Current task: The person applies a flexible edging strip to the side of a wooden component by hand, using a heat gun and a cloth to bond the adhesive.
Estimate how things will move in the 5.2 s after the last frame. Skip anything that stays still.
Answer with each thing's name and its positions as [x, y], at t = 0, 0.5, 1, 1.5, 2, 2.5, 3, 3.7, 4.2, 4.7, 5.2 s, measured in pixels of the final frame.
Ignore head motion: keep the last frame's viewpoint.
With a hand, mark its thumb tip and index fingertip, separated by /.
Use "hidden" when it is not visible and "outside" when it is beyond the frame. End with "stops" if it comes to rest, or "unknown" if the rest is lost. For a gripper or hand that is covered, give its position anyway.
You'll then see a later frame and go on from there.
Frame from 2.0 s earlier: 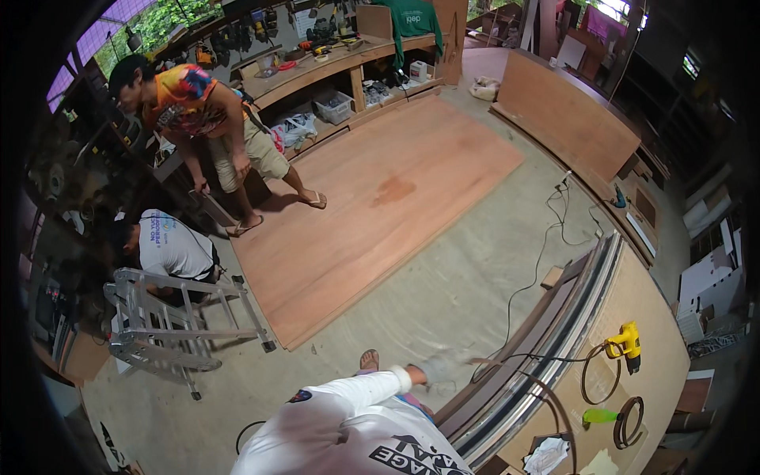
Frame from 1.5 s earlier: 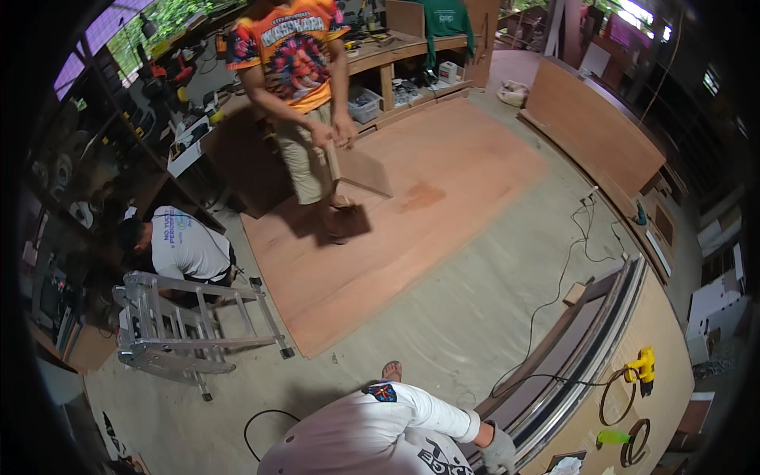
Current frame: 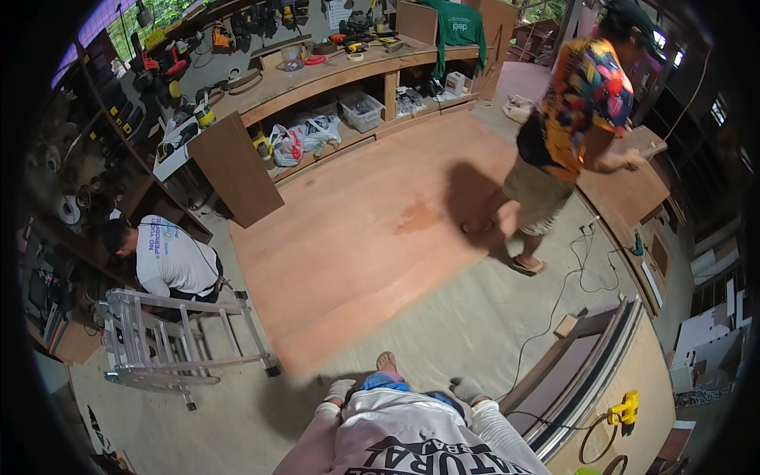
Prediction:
left hand: [358, 385]/[357, 383] [367, 346]/[358, 350] [390, 223]/[384, 223] [438, 94]/[455, 97] [456, 84]/[461, 91] [434, 114]/[428, 120] [447, 80]/[441, 86] [406, 53]/[397, 49] [403, 49]/[402, 50] [393, 50]/[389, 51] [390, 42]/[383, 43]
right hand: [450, 387]/[452, 379] [479, 354]/[482, 362] [512, 238]/[511, 246] [495, 48]/[497, 41] [468, 108]/[468, 114] [501, 136]/[500, 140] [507, 86]/[507, 88] [429, 45]/[428, 44] [422, 45]/[423, 45] stops

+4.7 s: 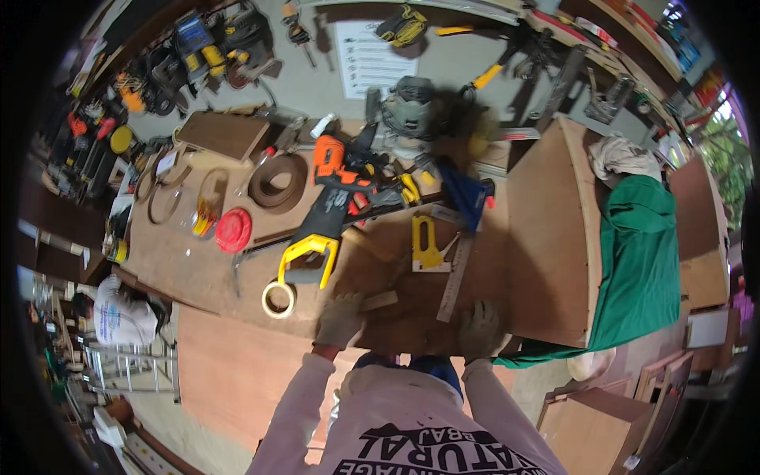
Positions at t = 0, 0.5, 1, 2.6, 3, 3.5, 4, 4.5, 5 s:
red-handled tin snips: [361, 204] [361, 204] [361, 204] hidden hidden [370, 225] [478, 310] [452, 331] [382, 437]
yellow-handled hand saw: [316, 243] [316, 243] [316, 243] [329, 252] [327, 235] [331, 225] [325, 240] [334, 242] [334, 242]
left hand: [363, 316]/[361, 300] [384, 274]/[374, 258] [280, 257]/[261, 259] [309, 248]/[316, 243] [302, 232]/[312, 233] [302, 219]/[322, 224] [298, 232]/[308, 237] [427, 298]/[440, 274] [347, 393]/[386, 364]
right hand: [468, 314]/[481, 302] [462, 315]/[475, 303] [464, 316]/[476, 304] [368, 246]/[370, 240] [354, 239]/[360, 229] [368, 244]/[379, 244] [477, 367]/[452, 345] [442, 386]/[451, 351] [418, 441]/[402, 437]

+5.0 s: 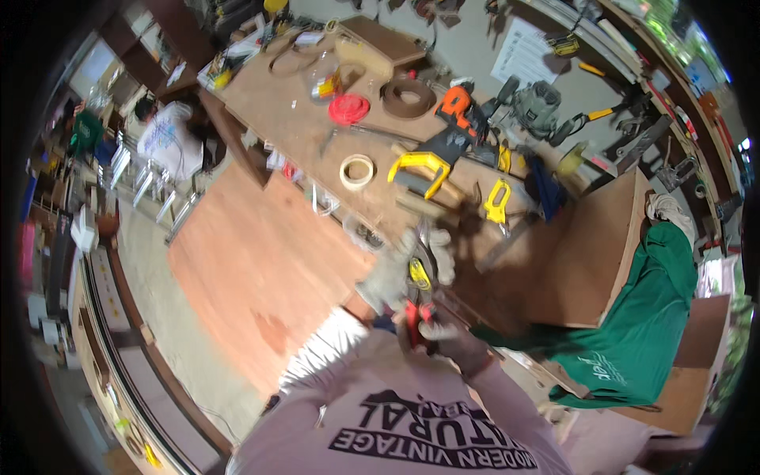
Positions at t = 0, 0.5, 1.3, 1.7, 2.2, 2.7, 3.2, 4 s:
red-handled tin snips: [418, 283] [311, 346] [164, 380] [131, 346] [106, 335] [100, 345] [100, 340] [104, 352]
left hand: [406, 232]/[445, 239] [291, 353]/[313, 329] [155, 376]/[157, 370] [119, 386]/[120, 382] [100, 345]/[103, 344] [93, 358]/[95, 354] [95, 345]/[97, 342] [103, 358]/[106, 357]
right hand: [427, 330]/[405, 328] [333, 385]/[321, 378] [166, 388]/[171, 389] [132, 341]/[138, 346] [116, 333]/[110, 332] [108, 347]/[107, 343] [104, 338]/[105, 335] [98, 342]/[102, 343]

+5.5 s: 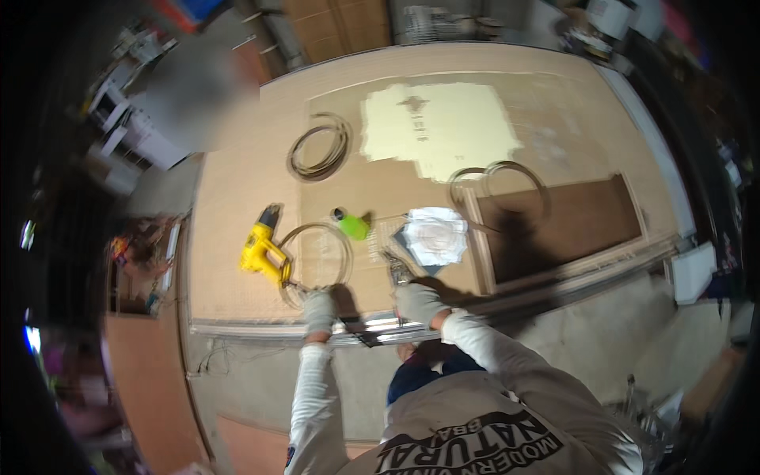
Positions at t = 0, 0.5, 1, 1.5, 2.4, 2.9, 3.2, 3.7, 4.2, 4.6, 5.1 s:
shorter brown edging strip: [315, 261] [345, 338] [505, 362] [577, 353] [570, 279] [582, 267] [578, 273] [575, 273] [574, 281] [571, 285] [570, 266]
left hand: [337, 294]/[338, 288] [286, 361]/[290, 347] [395, 331]/[409, 322] [436, 339]/[437, 331] [458, 297]/[454, 291] [458, 288]/[460, 285] [443, 292]/[443, 293] [460, 294]/[435, 288] [462, 297]/[452, 289] [460, 296]/[451, 289] [444, 298]/[431, 290]
right hand: [402, 299]/[398, 285] [385, 343]/[381, 331] [568, 402]/[560, 393] [640, 361]/[638, 352] [652, 260]/[648, 254] [645, 243]/[644, 240] [646, 247]/[643, 244] [648, 247]/[645, 244] [647, 250]/[644, 245] [647, 248]/[643, 244] [662, 222]/[658, 219]

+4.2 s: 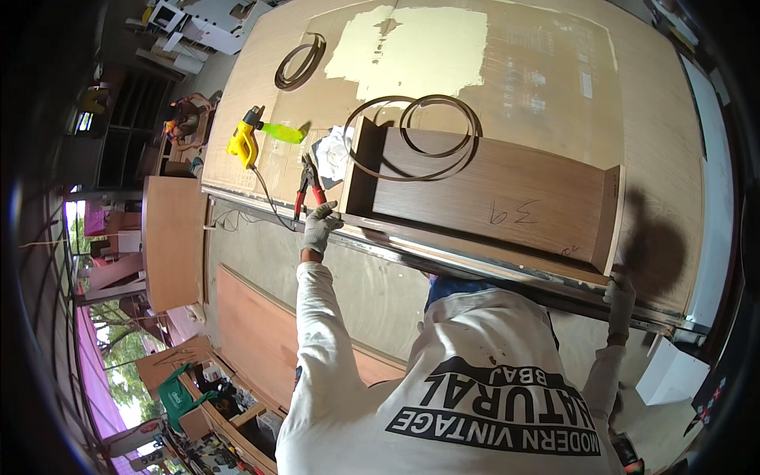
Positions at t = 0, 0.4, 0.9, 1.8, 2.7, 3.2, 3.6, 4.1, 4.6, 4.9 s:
shorter brown edging strip: [469, 254] [465, 256] [442, 230] [365, 107] [366, 77] stops
long coiled brown edging strip: [416, 137] [416, 137] [416, 137] [416, 137] [416, 137] [416, 137] [416, 137] [416, 137] [461, 193] [462, 196]
brown drawer-like wooden component: [484, 199] [484, 199] [484, 199] [484, 199] [478, 194] [488, 195] [498, 176] [499, 138] [527, 147] [527, 139]
left hand: [337, 213]/[335, 203] [335, 212]/[334, 203] [290, 206]/[290, 197] [283, 186]/[308, 185] [361, 175]/[354, 163] [363, 184]/[363, 178] [362, 220]/[360, 218] [474, 261]/[480, 265] [500, 271]/[495, 262] [458, 271]/[448, 236]
right hand: [612, 283]/[612, 274] [613, 281]/[611, 272] [640, 261]/[637, 253] [459, 48]/[453, 51] [501, 186]/[516, 174] [560, 250]/[556, 256] [576, 209]/[573, 215] [556, 90]/[559, 88] [567, 91]/[568, 71] [516, 192]/[504, 194]

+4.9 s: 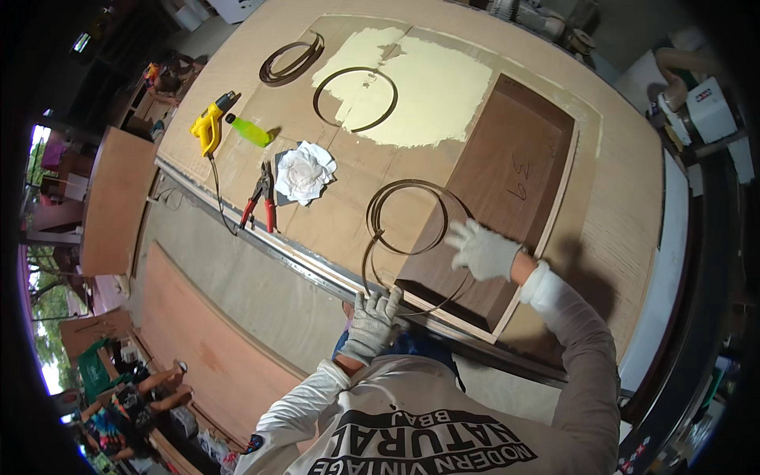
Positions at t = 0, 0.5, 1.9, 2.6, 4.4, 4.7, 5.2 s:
long coiled brown edging strip: [417, 247] [396, 234] [399, 293] [404, 298] [399, 299] [407, 305] [409, 305]
left hand: [399, 321]/[398, 288] [191, 242]/[192, 219] [359, 264]/[375, 246] [346, 276]/[345, 269] [351, 275]/[363, 273] [362, 282]/[367, 280] [361, 277]/[365, 276]
right hand: [474, 261]/[461, 260] [599, 260]/[598, 236] [488, 384]/[479, 383] [493, 339]/[498, 334] stops

